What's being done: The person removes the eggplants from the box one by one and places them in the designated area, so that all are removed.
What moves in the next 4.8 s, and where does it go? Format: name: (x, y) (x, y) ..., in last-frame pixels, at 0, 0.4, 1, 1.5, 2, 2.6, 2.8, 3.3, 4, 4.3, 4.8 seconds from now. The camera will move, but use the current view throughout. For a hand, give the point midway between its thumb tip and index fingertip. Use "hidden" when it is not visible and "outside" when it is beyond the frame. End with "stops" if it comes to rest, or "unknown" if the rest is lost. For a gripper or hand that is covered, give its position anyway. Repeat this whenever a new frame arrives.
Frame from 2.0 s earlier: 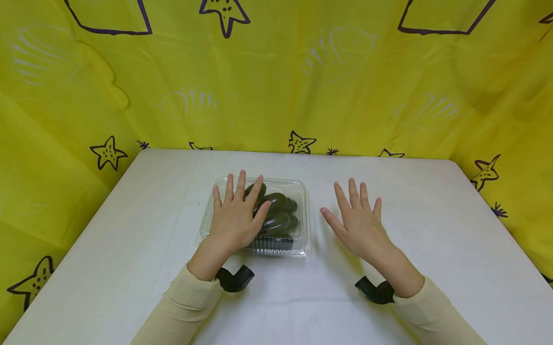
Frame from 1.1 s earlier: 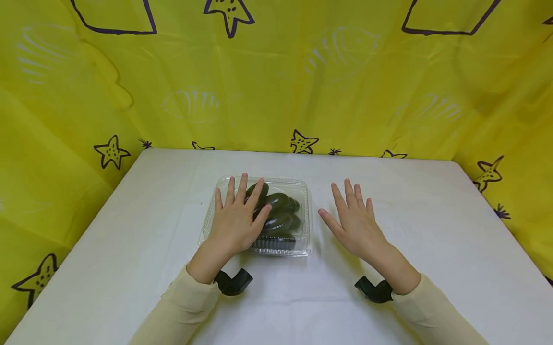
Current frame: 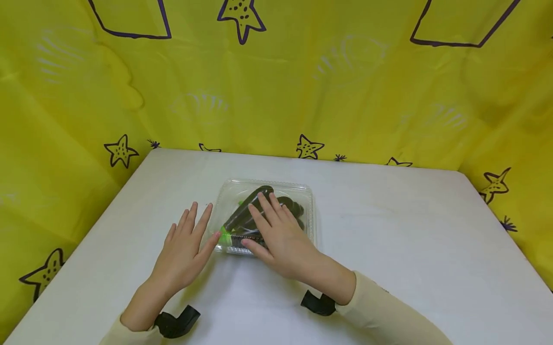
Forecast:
left hand: (219, 220) (207, 222) (204, 236) (208, 242) (209, 245) stops
right hand: (252, 223) (226, 232) (214, 234) (215, 234) (215, 231) stops

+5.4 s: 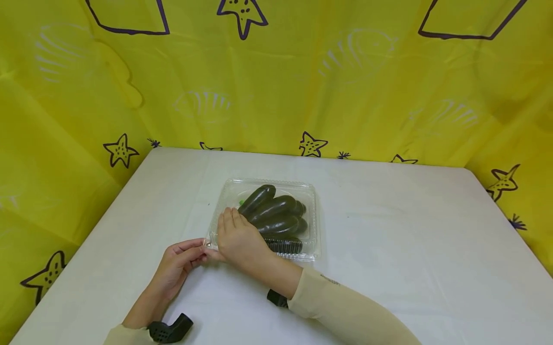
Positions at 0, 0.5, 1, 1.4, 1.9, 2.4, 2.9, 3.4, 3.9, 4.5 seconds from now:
right hand: (216, 232) (225, 235) (249, 238) (278, 246) (294, 249) (296, 247) (296, 239) (303, 219) (314, 171) (320, 133)

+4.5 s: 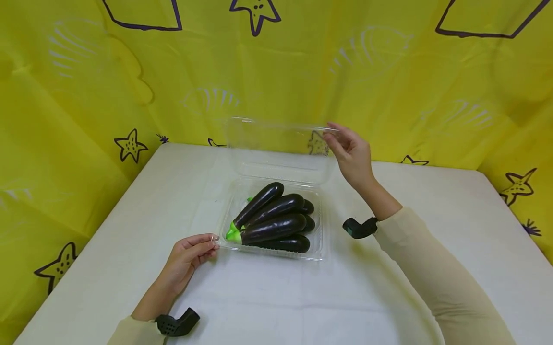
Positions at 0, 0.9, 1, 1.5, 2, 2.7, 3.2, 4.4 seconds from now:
left hand: (218, 243) (217, 242) (218, 242) (217, 247) (215, 256) stops
right hand: (331, 132) (328, 148) (328, 150) (326, 155) (324, 162) (322, 167) (321, 175) (314, 183)

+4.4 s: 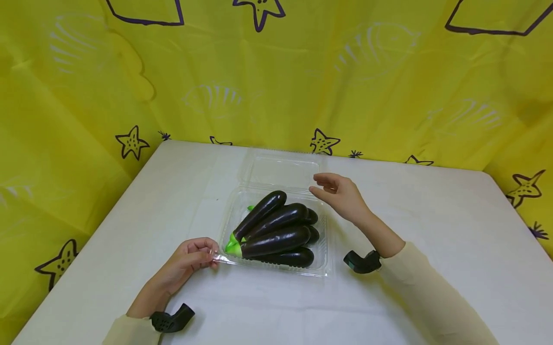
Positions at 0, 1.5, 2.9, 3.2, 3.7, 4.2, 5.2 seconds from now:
dark purple eggplant: (273, 241) (272, 242) (273, 233) (284, 223) (318, 207) (345, 210) (356, 232)
right hand: (317, 183) (281, 242) (287, 236) (297, 228) (324, 218) (351, 214) (358, 230)

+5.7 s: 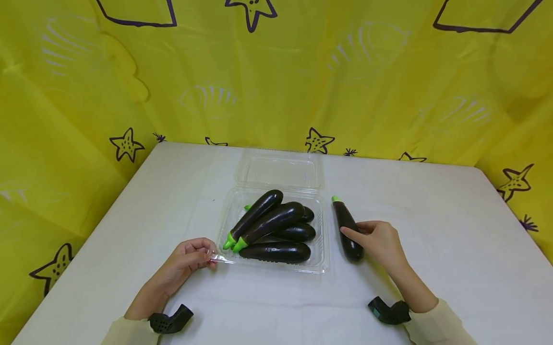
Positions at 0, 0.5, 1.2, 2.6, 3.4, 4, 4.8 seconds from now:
right hand: (353, 229) (353, 230) (354, 228) (344, 216) (314, 218) (300, 218) (286, 218)

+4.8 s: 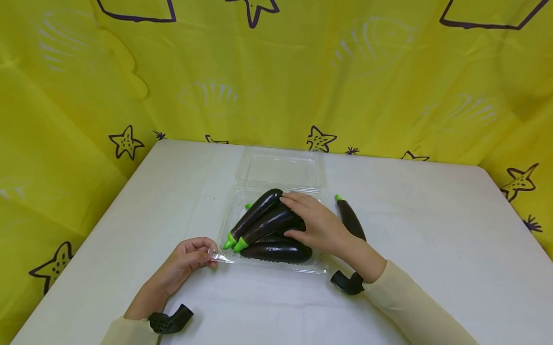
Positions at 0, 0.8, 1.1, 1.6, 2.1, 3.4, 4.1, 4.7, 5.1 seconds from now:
dark purple eggplant: (272, 221) (271, 223) (273, 221) (291, 216) (305, 216) (354, 202) (367, 210) (371, 215) (372, 218)
right hand: (288, 218) (282, 221) (290, 219) (309, 216) (323, 216) (365, 212) (377, 217) (379, 221) (378, 223)

